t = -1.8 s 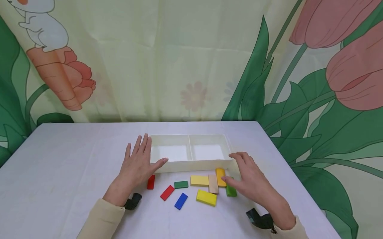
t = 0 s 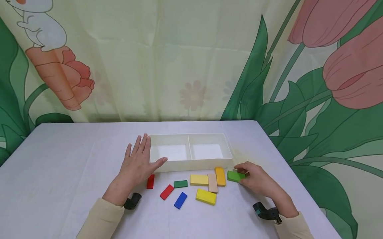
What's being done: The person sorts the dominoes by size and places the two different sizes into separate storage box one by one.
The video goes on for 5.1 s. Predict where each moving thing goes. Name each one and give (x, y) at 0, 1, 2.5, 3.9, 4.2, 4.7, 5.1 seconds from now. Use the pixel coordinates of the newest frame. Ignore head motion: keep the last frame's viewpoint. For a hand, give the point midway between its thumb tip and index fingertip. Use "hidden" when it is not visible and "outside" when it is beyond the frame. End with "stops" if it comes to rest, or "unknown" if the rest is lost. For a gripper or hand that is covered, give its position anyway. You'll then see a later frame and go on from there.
large light green domino: (236, 177) (234, 172) (212, 148) (198, 147) stops
right hand: (238, 177) (234, 175) (213, 150) (198, 148) (197, 149) (199, 146) (210, 146)

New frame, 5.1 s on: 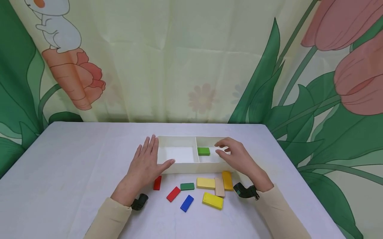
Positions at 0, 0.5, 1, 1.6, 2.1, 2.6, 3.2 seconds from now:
right hand: (217, 150) (231, 161) (232, 176) (229, 184) (227, 180) (227, 180) (237, 181)

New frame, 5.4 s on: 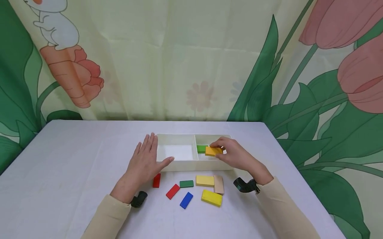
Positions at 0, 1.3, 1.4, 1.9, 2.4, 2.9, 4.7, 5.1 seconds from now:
large orange domino: (214, 151) (206, 154) stops
right hand: (215, 153) (208, 154) (208, 154) (205, 153) (209, 150) (215, 154) (215, 186) (214, 186)

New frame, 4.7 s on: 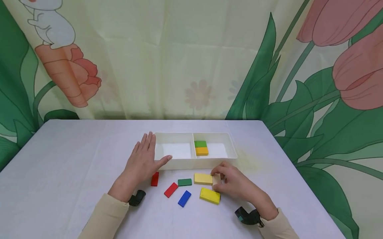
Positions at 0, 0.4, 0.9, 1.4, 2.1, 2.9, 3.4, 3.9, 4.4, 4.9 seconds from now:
large natural wood domino: (217, 181) (217, 181) (219, 179) (221, 179) (221, 176) (221, 168) (218, 159) (215, 151) (211, 153) (208, 155)
right hand: (213, 183) (213, 183) (220, 179) (223, 180) (224, 178) (223, 169) (221, 161) (218, 151) (214, 152) (212, 156)

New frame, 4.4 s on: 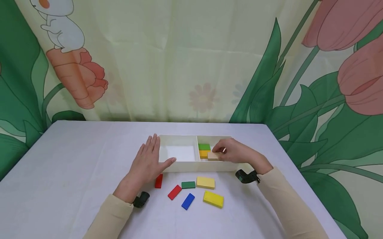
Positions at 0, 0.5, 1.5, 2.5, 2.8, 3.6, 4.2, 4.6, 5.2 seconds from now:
large natural wood domino: (214, 156) (212, 158) (205, 159) stops
large pale yellow domino: (206, 183) (206, 183) (206, 183) (206, 183) (206, 183) (205, 182) (204, 182) (207, 179) (211, 169)
right hand: (218, 156) (216, 159) (210, 157) (222, 164) (218, 174) (207, 185) (205, 184) (208, 181) (213, 171)

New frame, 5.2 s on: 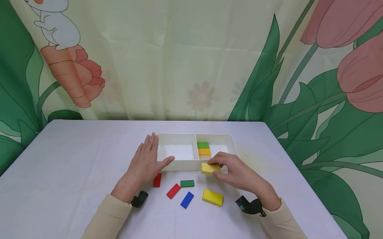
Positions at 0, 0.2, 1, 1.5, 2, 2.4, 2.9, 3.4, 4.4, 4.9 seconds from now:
large pale yellow domino: (211, 169) (212, 164) (219, 149) stops
right hand: (212, 171) (214, 166) (221, 150) (220, 150) (219, 149) (218, 150) (217, 149) (217, 158) (210, 192) (208, 199)

